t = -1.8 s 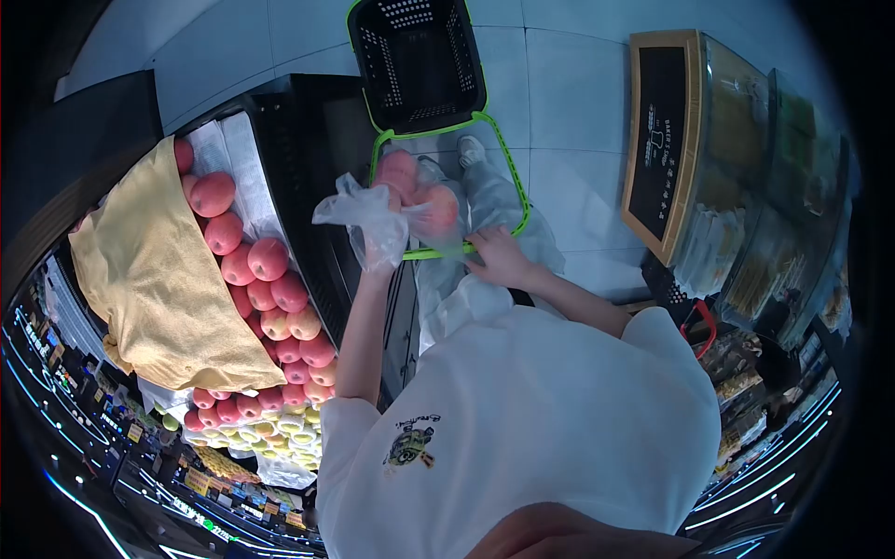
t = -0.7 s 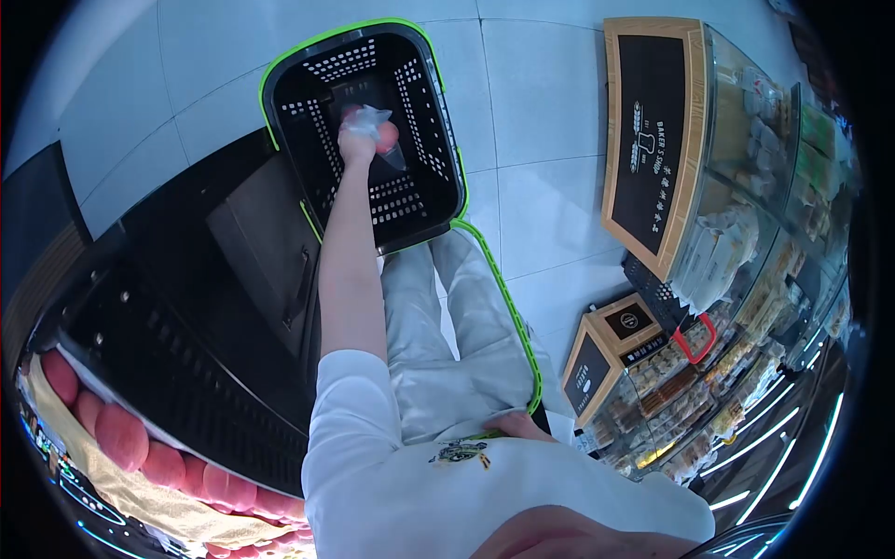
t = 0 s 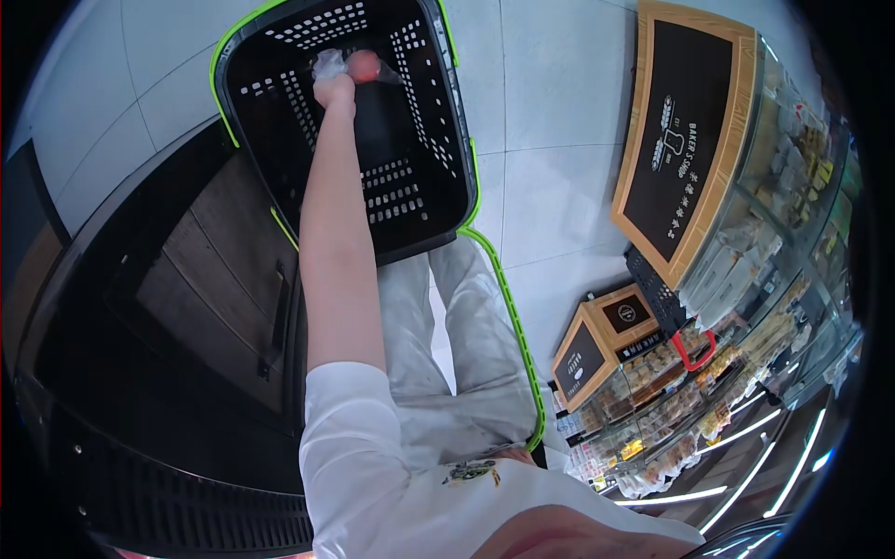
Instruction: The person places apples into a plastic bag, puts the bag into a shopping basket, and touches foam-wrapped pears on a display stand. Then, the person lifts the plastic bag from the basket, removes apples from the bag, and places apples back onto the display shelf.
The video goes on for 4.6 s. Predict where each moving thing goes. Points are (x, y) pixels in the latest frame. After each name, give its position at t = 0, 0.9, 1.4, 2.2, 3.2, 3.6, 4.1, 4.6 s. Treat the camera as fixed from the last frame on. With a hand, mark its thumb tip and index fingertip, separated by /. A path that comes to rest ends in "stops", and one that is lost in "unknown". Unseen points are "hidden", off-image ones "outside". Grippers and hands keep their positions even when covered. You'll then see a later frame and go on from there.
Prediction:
clear plastic bag of red apples: (350, 67) (340, 31) stops
black shopping basket with green handle: (350, 126) (350, 124) (300, 329) (370, 452) (502, 356) (508, 347) (489, 309) (436, 281)
left hand: (341, 76)/(335, 74) (353, 110)/(344, 108) (442, 345)/(439, 336) (343, 448)/(316, 445) (419, 425)/(444, 419) (413, 413)/(436, 411) (427, 411)/(426, 395) (440, 394)/(421, 369)
right hand: (485, 469)/(480, 450) (481, 478)/(476, 458) (486, 508)/(485, 490) (483, 497)/(486, 479) (605, 350)/(597, 345) (614, 352)/(606, 347) (647, 316)/(645, 319) (700, 278)/(694, 293)

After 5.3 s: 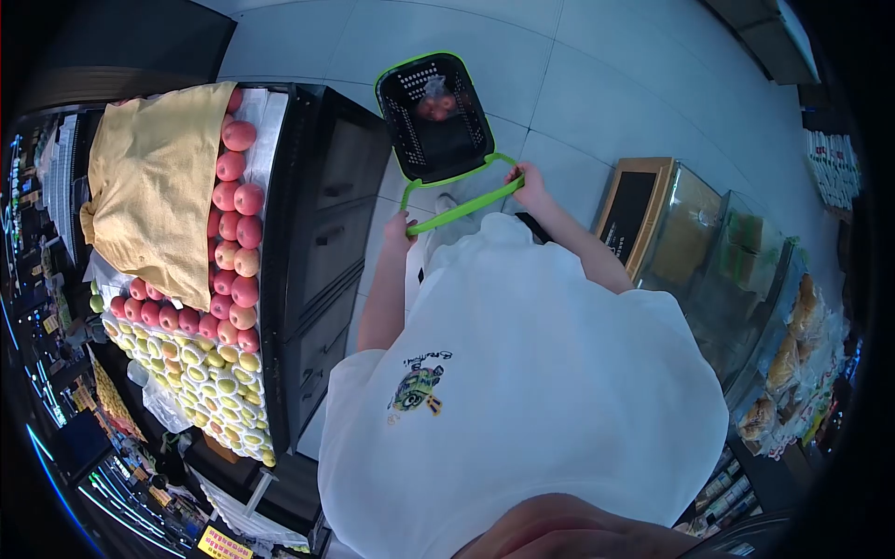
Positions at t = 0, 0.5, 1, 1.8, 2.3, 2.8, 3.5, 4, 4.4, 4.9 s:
black shopping basket with green handle: (435, 120) (469, 103) (477, 95) (444, 46) (442, 31) (475, 22) (458, 24) (446, 21) outside outside
left hand: (405, 211)/(405, 214) (460, 208)/(459, 210) (459, 193)/(459, 196) (480, 139)/(485, 145) (507, 118)/(513, 119) (533, 92)/(539, 92) (492, 79)/(499, 80) (492, 81)/(501, 81) (522, 48)/(526, 46) (540, 3)/(545, 2)
right hand: (517, 163)/(516, 167) (558, 136)/(559, 139) (563, 112)/(561, 112) (538, 37)/(539, 38) (535, 15)/(537, 14) outside outside outside outside outside

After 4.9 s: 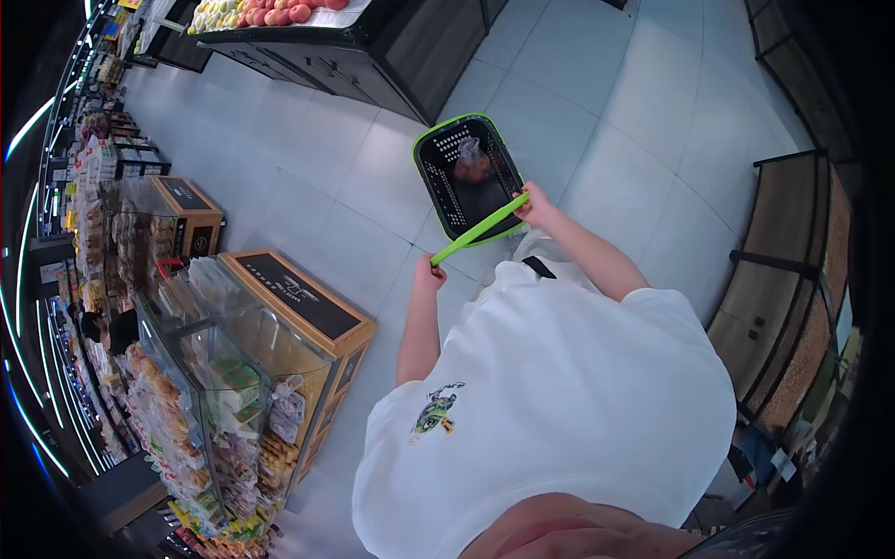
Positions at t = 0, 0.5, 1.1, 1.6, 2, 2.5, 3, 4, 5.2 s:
black shopping basket with green handle: (471, 179) (471, 189) (505, 183) (521, 177) (517, 165) (502, 163) (494, 157) (432, 119) (333, 128)
left hand: (433, 254)/(430, 259) (449, 287)/(447, 293) (528, 288)/(531, 293) (558, 277)/(562, 284) (577, 253)/(584, 257) (545, 232)/(552, 238) (521, 229)/(527, 232) (484, 214)/(490, 214) (380, 217)/(390, 210)
right hand: (521, 188)/(520, 191) (535, 229)/(534, 231) (590, 200)/(588, 201) (606, 183)/(601, 179) (594, 143)/(591, 142) (554, 123)/(551, 123) (531, 120)/(531, 118) (522, 111)/(522, 113) (421, 125)/(425, 131)

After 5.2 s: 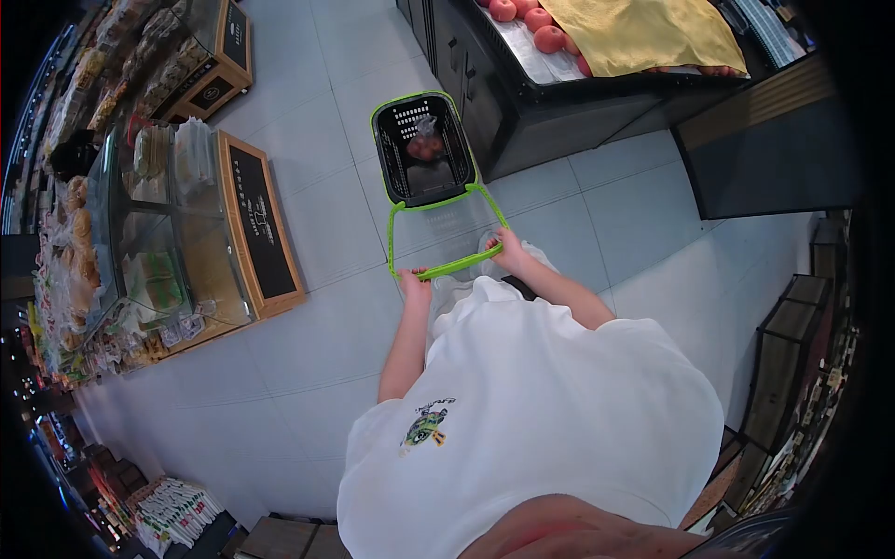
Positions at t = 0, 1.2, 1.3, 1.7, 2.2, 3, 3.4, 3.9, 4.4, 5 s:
black shopping basket with green handle: (424, 150) (410, 63) (408, 61) (395, 44) (381, 18) outside outside outside outside outside
left hand: (396, 267)/(409, 268) (386, 156)/(392, 157) (391, 156)/(396, 160) (379, 119)/(379, 120) (355, 80)/(355, 80) (338, 44)/(339, 43) (323, 32)/(323, 32) outside outside outside
right hand: (497, 227)/(494, 232) (461, 134)/(460, 136) (459, 130)/(459, 131) (453, 85)/(454, 86) (426, 56)/(428, 57) outside outside outside outside outside

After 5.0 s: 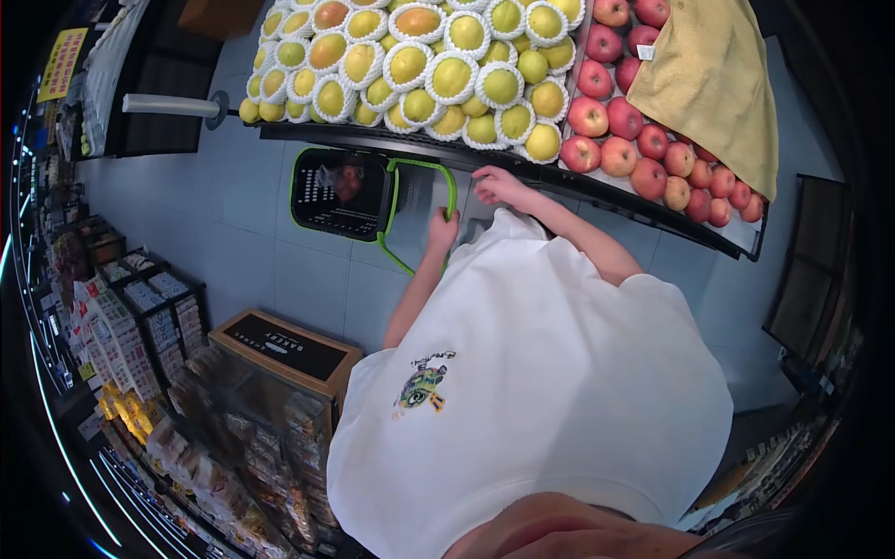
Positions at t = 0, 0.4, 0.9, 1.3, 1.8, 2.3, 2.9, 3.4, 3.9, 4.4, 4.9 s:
left hand: (456, 210)/(448, 211) (472, 157)/(455, 139) (495, 101)/(532, 72) (497, 106)/(531, 82) (514, 116)/(539, 81) (491, 87)/(481, 62) (473, 82)/(453, 56) (486, 50)/(464, 8) stops
right hand: (478, 183)/(474, 178) (549, 156)/(545, 139) (543, 97)/(548, 92) (549, 97)/(550, 94) (549, 96)/(552, 91) (566, 61)/(575, 51) (533, 30)/outside (533, 35)/(553, 3) stops

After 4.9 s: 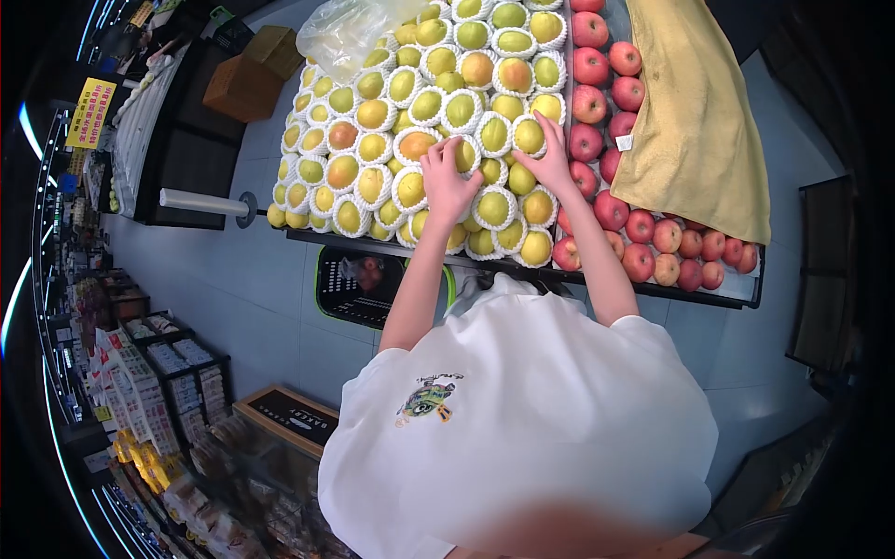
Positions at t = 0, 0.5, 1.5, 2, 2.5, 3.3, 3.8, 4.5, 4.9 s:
right hand: (515, 153)/(536, 112) (517, 152)/(538, 111) (548, 157)/(552, 146) stops

